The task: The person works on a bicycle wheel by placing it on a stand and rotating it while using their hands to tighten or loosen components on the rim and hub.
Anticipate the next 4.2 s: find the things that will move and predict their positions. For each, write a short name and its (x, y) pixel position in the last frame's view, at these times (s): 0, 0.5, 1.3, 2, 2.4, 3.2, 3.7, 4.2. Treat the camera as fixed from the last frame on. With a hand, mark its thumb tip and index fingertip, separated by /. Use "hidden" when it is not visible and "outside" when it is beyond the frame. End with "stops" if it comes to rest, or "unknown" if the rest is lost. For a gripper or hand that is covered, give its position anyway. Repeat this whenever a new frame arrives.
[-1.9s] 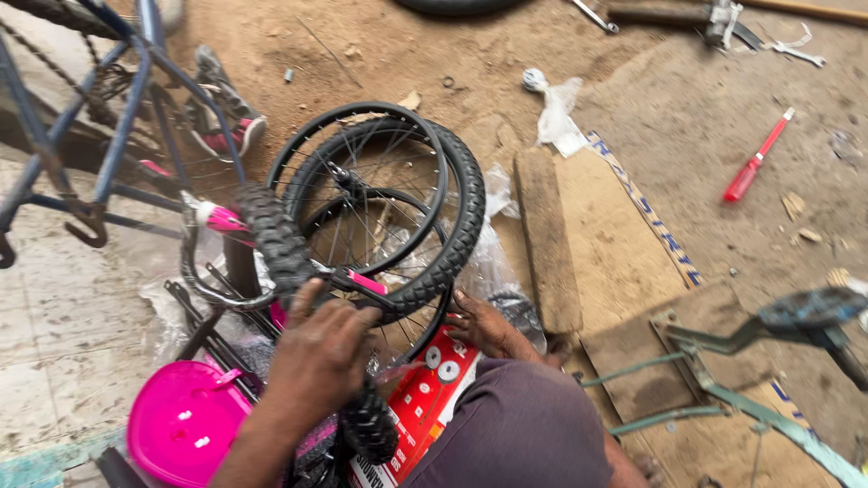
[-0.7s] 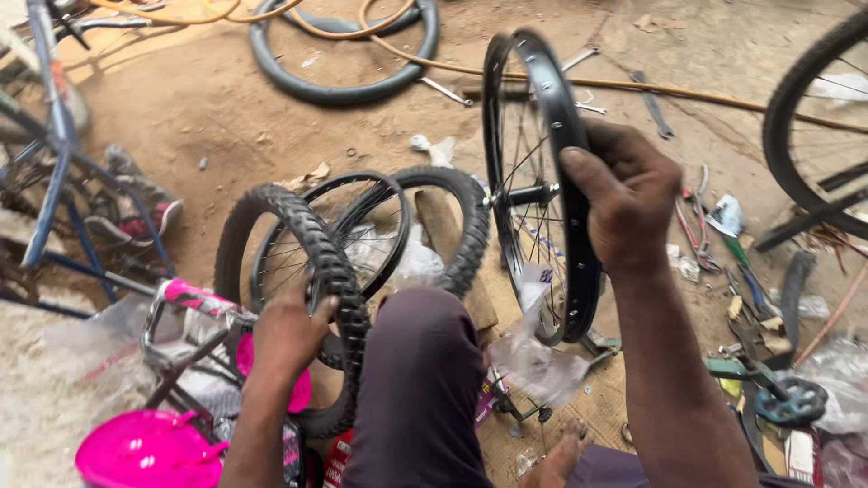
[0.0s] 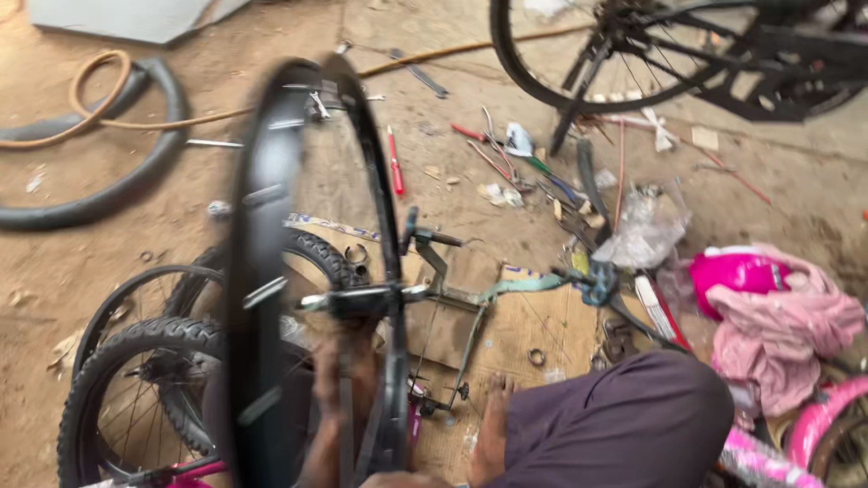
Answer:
black spoked wheel rim: (325, 291) (348, 295) (476, 276) (481, 273) (470, 266) (480, 276) (502, 284) (495, 280)
teal wheel truing stand: (475, 291) (475, 291) (498, 298) (506, 297) (492, 294) stops
left hand: (399, 311)/(399, 295) (394, 345)/(429, 332) (475, 375)/(476, 365) (404, 234)/(393, 226) (389, 223)/(393, 234) (473, 312)/(472, 329) (485, 308)/(491, 305) (482, 304)/(487, 303)
right hand: (524, 373)/(554, 299) (454, 422)/(505, 303) (484, 313)/(492, 302) (489, 316)/(492, 299) (488, 314)/(489, 296) (490, 311)/(499, 302) (606, 339)/(612, 290) (642, 309)/(602, 299)

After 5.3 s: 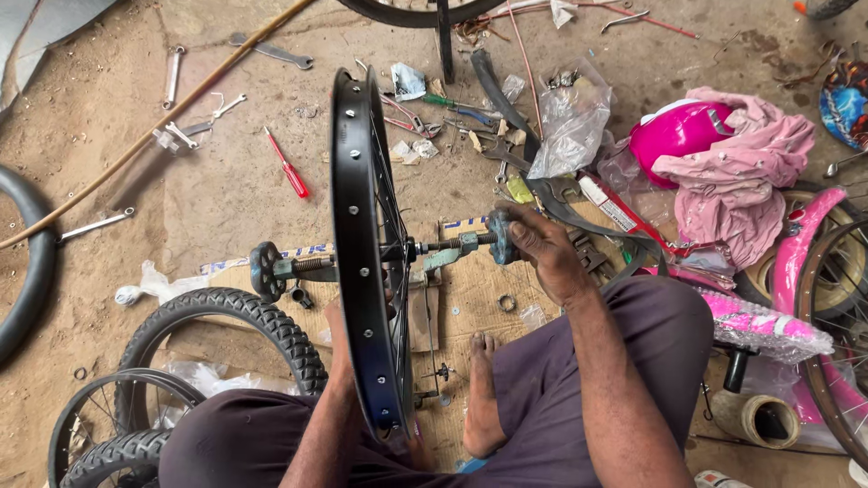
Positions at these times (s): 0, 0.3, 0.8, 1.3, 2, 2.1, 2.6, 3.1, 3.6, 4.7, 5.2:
black spoked wheel rim: (373, 252) (365, 248) (379, 233) (374, 236) (294, 282) (278, 287) (254, 304) (260, 311) (257, 316) (300, 307) (291, 318)
teal wheel truing stand: (393, 271) (388, 274) (393, 270) (389, 264) (427, 263) (426, 261) (434, 255) (431, 257) (411, 268) (400, 274) (407, 277)
left hand: (357, 294)/(379, 298) (372, 291)/(367, 294) (370, 292)/(367, 280) (362, 285)/(369, 284) (408, 292)/(408, 282) (407, 293)/(411, 285) (408, 291)/(414, 283) (410, 289)/(416, 285) (398, 291)/(404, 281) (391, 302)/(398, 286) (374, 317)/(358, 291)
right hand: (512, 227)/(497, 210) (512, 222)/(497, 206) (509, 220)/(496, 202) (507, 218)/(494, 200) (534, 216)/(517, 210) (538, 217)/(518, 200) (548, 212)/(524, 202) (543, 217)/(520, 203) (536, 231)/(518, 205) (531, 225)/(499, 223) (518, 236)/(513, 247)

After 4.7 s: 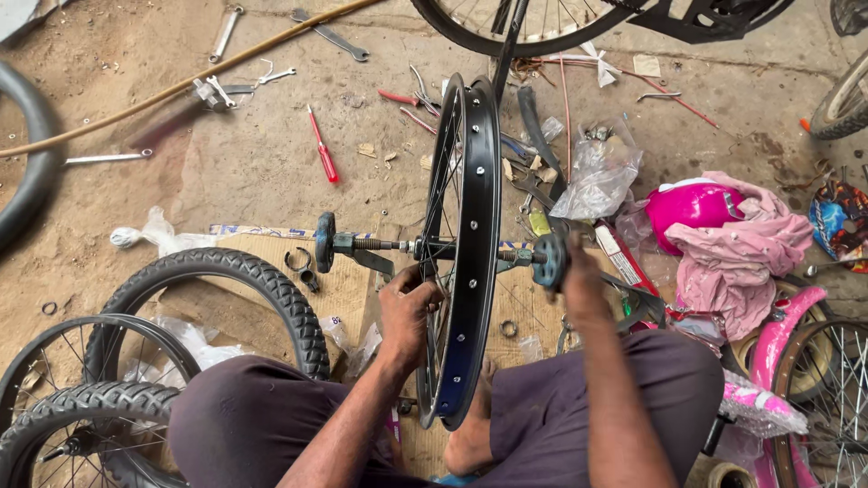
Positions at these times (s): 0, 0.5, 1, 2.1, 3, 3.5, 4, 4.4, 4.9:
black spoked wheel rim: (458, 251) (440, 257) stops
teal wheel truing stand: (437, 267) (437, 273) (413, 275) (397, 269) (413, 270) stops
small round metal spoke key: (509, 328) (509, 328) (509, 328) (509, 328) (489, 315) (474, 305) (458, 293) (450, 284) (445, 285)
left hand: (434, 289)/(439, 277) (410, 301)/(396, 274) (330, 213)/(324, 214) (349, 173)/(338, 165) (378, 382)/(374, 373) (378, 400)/(371, 383) (388, 412)/(387, 376) (397, 414)/(399, 388) (393, 418)/(396, 388)
right hand: (582, 244)/(548, 237) (561, 254)/(549, 265) (511, 241)/(515, 225) (492, 252)/(492, 233) (485, 329)/(479, 322) (494, 328)/(492, 321) (452, 296)/(450, 284) (431, 299)/(450, 281) (424, 296)/(437, 276)

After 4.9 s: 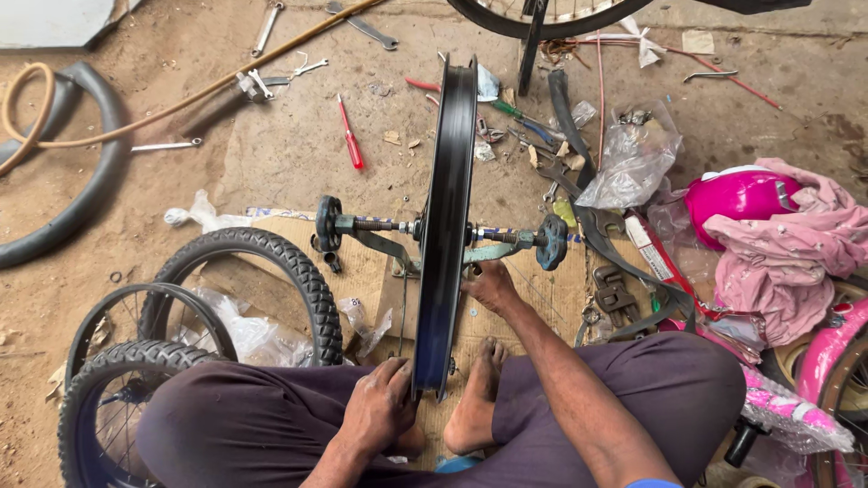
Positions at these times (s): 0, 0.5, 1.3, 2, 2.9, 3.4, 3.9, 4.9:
left hand: (411, 395)/(416, 365) (410, 397)/(418, 362) (417, 389)/(419, 364) (417, 393)/(418, 365) (394, 338)/(388, 322) (458, 259)/(445, 221) (387, 344)/(409, 341) (404, 392)/(403, 364)

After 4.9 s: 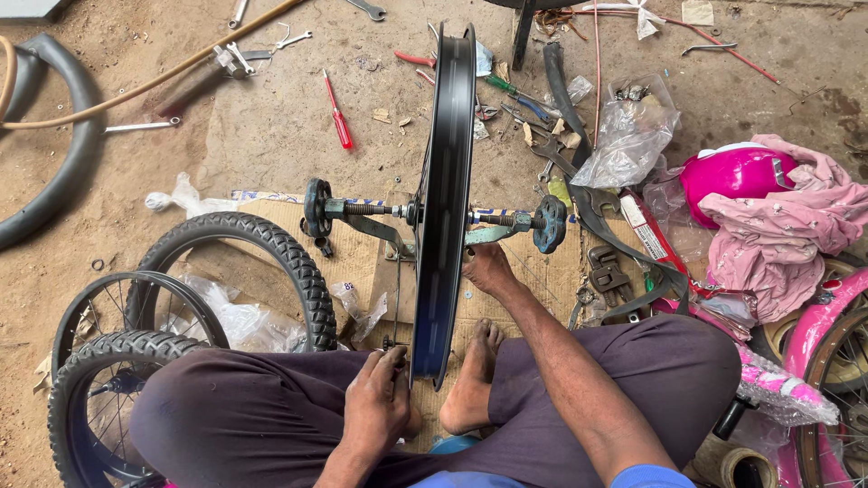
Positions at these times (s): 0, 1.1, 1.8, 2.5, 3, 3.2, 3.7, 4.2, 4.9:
black spoked wheel rim: (443, 210) (443, 210) (443, 211) (419, 201) (422, 204) (425, 203) (427, 205) (435, 208) (436, 209)
small round metal spoke key: (468, 253) (465, 255) (462, 255) (438, 296) (440, 305) (444, 301) (447, 296) (450, 337) (452, 307)
left hand: (403, 373)/(401, 346) (415, 378)/(411, 346) (420, 370)/(408, 349) (401, 306)/(406, 300) (419, 314)/(420, 316) (422, 312)/(421, 315) (427, 325)/(417, 326) (418, 322)/(414, 305) (429, 159)/(417, 99)
right hand: (445, 261)/(459, 247) (442, 265)/(459, 247) (443, 267)/(456, 245) (434, 295)/(434, 284) (431, 309)/(436, 309) (444, 303)/(440, 299) (438, 300)/(434, 293) (438, 343)/(439, 325) (448, 306)/(445, 292)

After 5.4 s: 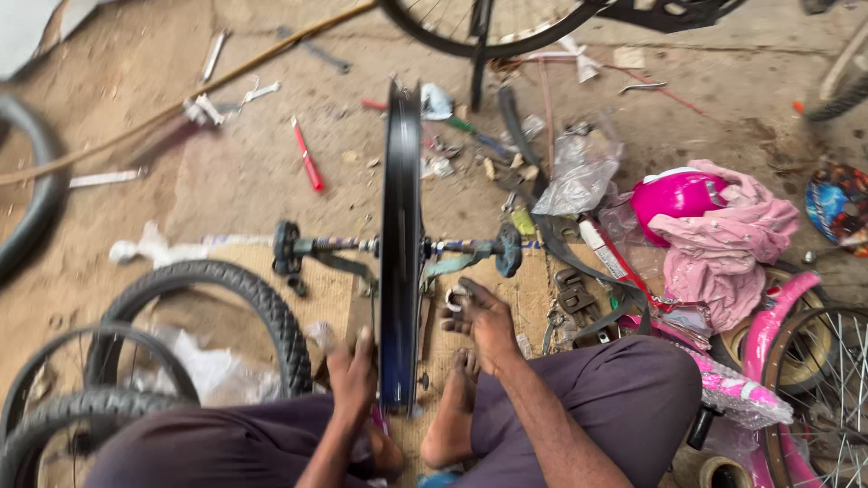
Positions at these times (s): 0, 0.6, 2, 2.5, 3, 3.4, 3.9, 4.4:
small round metal spoke key: (457, 298) (443, 309) (439, 322) (434, 358) (427, 373) (422, 367) hidden hidden
left hand: (367, 329)/(371, 353) (375, 264)/(371, 261) (388, 266)/(378, 257) stops
right hand: (465, 300)/(461, 278) (448, 307)/(442, 293) (436, 323)/(432, 308) (441, 363)/(434, 358) (437, 386)/(423, 385) (418, 392)/(418, 380) (404, 381)/(428, 355) (387, 405)/(406, 379)

